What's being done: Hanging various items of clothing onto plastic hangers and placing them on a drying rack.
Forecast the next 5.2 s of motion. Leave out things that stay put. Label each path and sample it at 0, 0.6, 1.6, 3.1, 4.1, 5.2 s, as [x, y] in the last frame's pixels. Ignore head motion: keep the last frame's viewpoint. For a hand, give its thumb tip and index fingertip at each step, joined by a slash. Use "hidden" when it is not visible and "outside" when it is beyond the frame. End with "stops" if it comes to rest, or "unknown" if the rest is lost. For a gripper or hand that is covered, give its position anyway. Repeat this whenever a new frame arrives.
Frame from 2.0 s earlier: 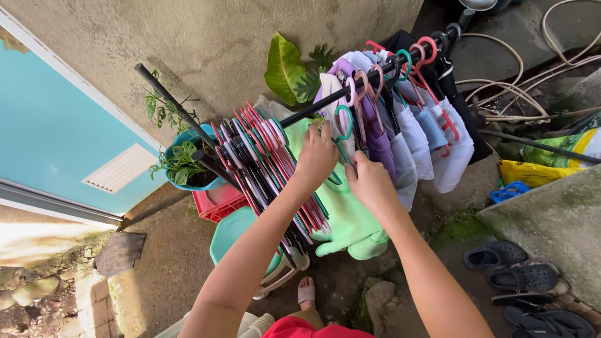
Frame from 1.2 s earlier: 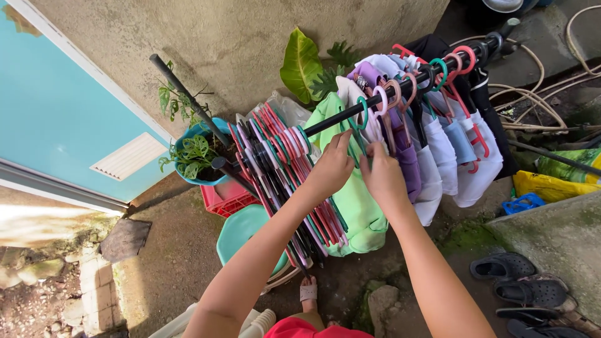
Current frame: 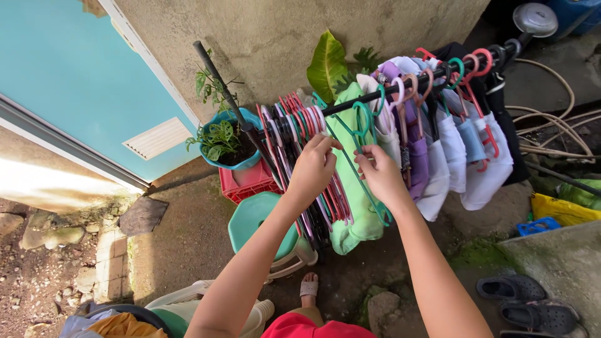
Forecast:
green plastic hanger: [358, 146] [427, 195] [147, 291] [63, 303] [178, 192] [245, 242]
pale pink printed shirt: [263, 174] [263, 174] hidden outside [150, 270] [235, 300]
left hand: [331, 154]/[338, 149] [361, 195]/[366, 165] outside outside outside [161, 280]/[181, 268]
right hand: [357, 156]/[354, 153] [452, 235]/[448, 229] outside outside [101, 281]/[108, 253] [237, 313]/[235, 298]

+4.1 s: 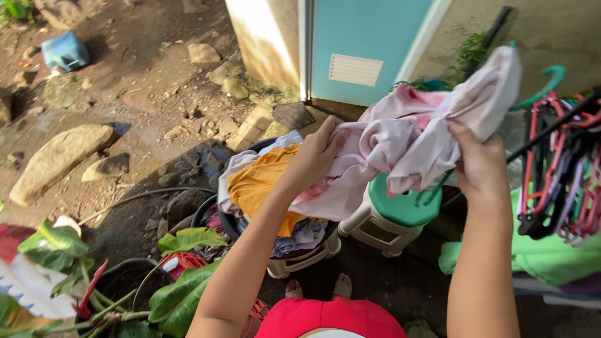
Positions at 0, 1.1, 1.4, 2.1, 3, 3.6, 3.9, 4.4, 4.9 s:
green plastic hanger: [516, 105] [476, 188] [553, 186] [569, 179] [598, 186] [529, 185] [475, 177] [521, 170] [501, 155]
pale pink printed shirt: [399, 146] [426, 225] [443, 220] [454, 218] [448, 215] [443, 195] [440, 197] [427, 201] [461, 234]
left hand: [346, 134]/[340, 133] [416, 158]/[432, 162] [401, 161]/[411, 175] [406, 226]/[409, 202] [381, 136]/[395, 138] [444, 136]/[458, 141] [440, 121]/[449, 123] [443, 142]/[448, 145] [447, 169]/[456, 155]
right hand: [461, 120]/[463, 106] [456, 227]/[454, 217] [522, 199]/[509, 193] [537, 181]/[528, 186] [554, 188]/[555, 197] [485, 193]/[487, 194] [420, 208]/[440, 196] [495, 183]/[486, 197] [466, 184]/[477, 191]

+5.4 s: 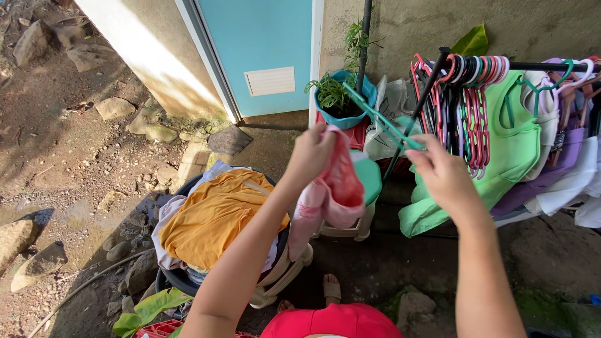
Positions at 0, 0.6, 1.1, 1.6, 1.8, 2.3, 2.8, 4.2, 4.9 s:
green plastic hanger: [399, 133] [405, 168] [379, 163] [390, 127] [361, 120] [361, 151] [381, 155] [411, 136] [394, 141]
pale pink printed shirt: [329, 188] [324, 182] [339, 194] [336, 182] [345, 181] [396, 205] [369, 202] [378, 198] [368, 196]
left hand: [335, 132]/[335, 135] [338, 133]/[329, 126] [339, 147]/[344, 141] [344, 134]/[346, 127] [327, 130]/[322, 124] [323, 154]/[331, 145] [341, 155]/[344, 147] [333, 125]/[327, 121] [326, 138]/[335, 125]
right hand: [406, 157]/[413, 142] [415, 181]/[401, 174] [388, 172]/[388, 163] [369, 205]/[361, 186] [418, 194]/[411, 189] [498, 167]/[485, 168] [409, 170]/[410, 164] [443, 153]/[449, 151] [419, 162]/[424, 151]

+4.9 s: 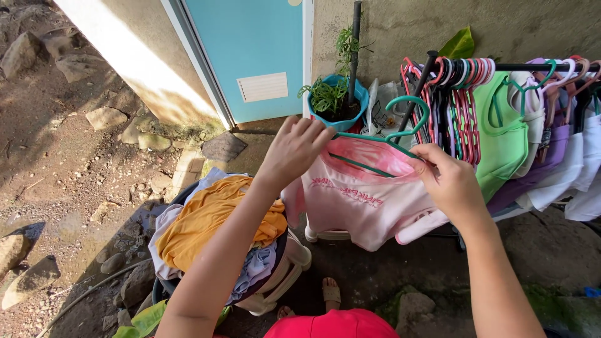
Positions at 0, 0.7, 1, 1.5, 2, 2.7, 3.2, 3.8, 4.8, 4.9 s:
green plastic hanger: [385, 143] [355, 129] [353, 119] [373, 134] [450, 184] [550, 209] [554, 151] [537, 113] [541, 79] [541, 79]
pale pink printed shirt: [362, 197] [349, 196] [357, 185] [369, 200] [412, 226] [529, 275] [517, 216] [494, 163] [483, 155] [483, 155]
left hand: [319, 141]/[327, 128] [311, 131]/[323, 116] [307, 122]/[319, 106] [330, 129]/[344, 116] [399, 175]/[415, 167] [507, 200]/[515, 196] [528, 148]/[544, 130] [499, 119]/[512, 95] [491, 105]/[504, 97] [488, 101]/[493, 97]
right hand: [410, 162]/[415, 152] [431, 176]/[430, 161] [463, 162]/[464, 155] [416, 166]/[419, 160] [480, 213]/[489, 214] [591, 237]/[593, 241] [560, 181]/[565, 184] [531, 139]/[536, 143] [507, 100]/[513, 94] [485, 109]/[487, 99]

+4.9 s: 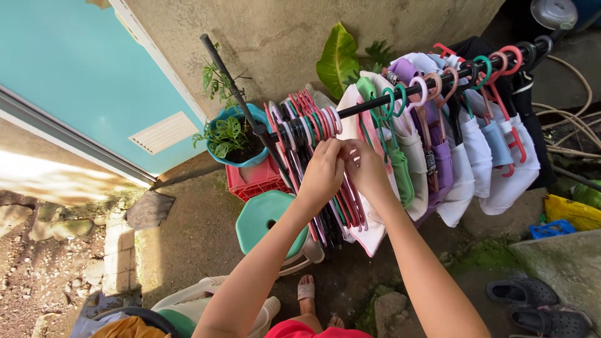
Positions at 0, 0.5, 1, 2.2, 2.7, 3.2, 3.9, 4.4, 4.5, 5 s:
lilac plastic hanger: [338, 130] [344, 142] [393, 170] [178, 301] [89, 334] [100, 334] outside outside outside [62, 300]
orange garment: [127, 329] [127, 329] [127, 329] [127, 329] [127, 329] [164, 310] [154, 317] [151, 310] [151, 308] [163, 258]
left hand: [340, 158]/[343, 152] [334, 164]/[339, 153] [356, 177]/[365, 162] [96, 325]/[92, 316] outside outside outside outside outside outside
right hand: [348, 157]/[346, 144] [351, 147]/[350, 134] [393, 179]/[401, 160] [170, 326]/[194, 307] outside/[118, 335] outside/[105, 336] outside outside outside outside/[66, 329]

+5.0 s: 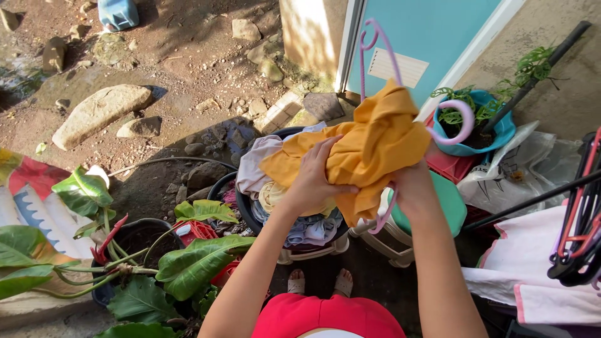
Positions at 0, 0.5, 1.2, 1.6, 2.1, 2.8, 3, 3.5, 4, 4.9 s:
lilac plastic hanger: [418, 122] [496, 167] [569, 231] [560, 223] [582, 249] outside outside outside outside [592, 213]
orange garment: [366, 150] [413, 172] [483, 251] [479, 248] [438, 221] [460, 219] [464, 232] [452, 240] [453, 246] [441, 246]
left hand: [355, 191]/[340, 136] [379, 133]/[396, 123] [479, 289]/[499, 242] [461, 242]/[497, 240] [462, 172]/[476, 173] [437, 172]/[460, 182] [457, 173]/[472, 195] [485, 171]/[499, 169] [498, 185]/[474, 170] [493, 206]/[492, 208]
right hand: [387, 150]/[386, 139] [448, 183]/[442, 176] [544, 238]/[516, 224] [542, 236]/[509, 227] [540, 248]/[524, 236] [561, 234]/[549, 229] [585, 231]/[577, 217] [530, 227]/[538, 216] [563, 222]/[551, 221] [545, 224]/[531, 222]

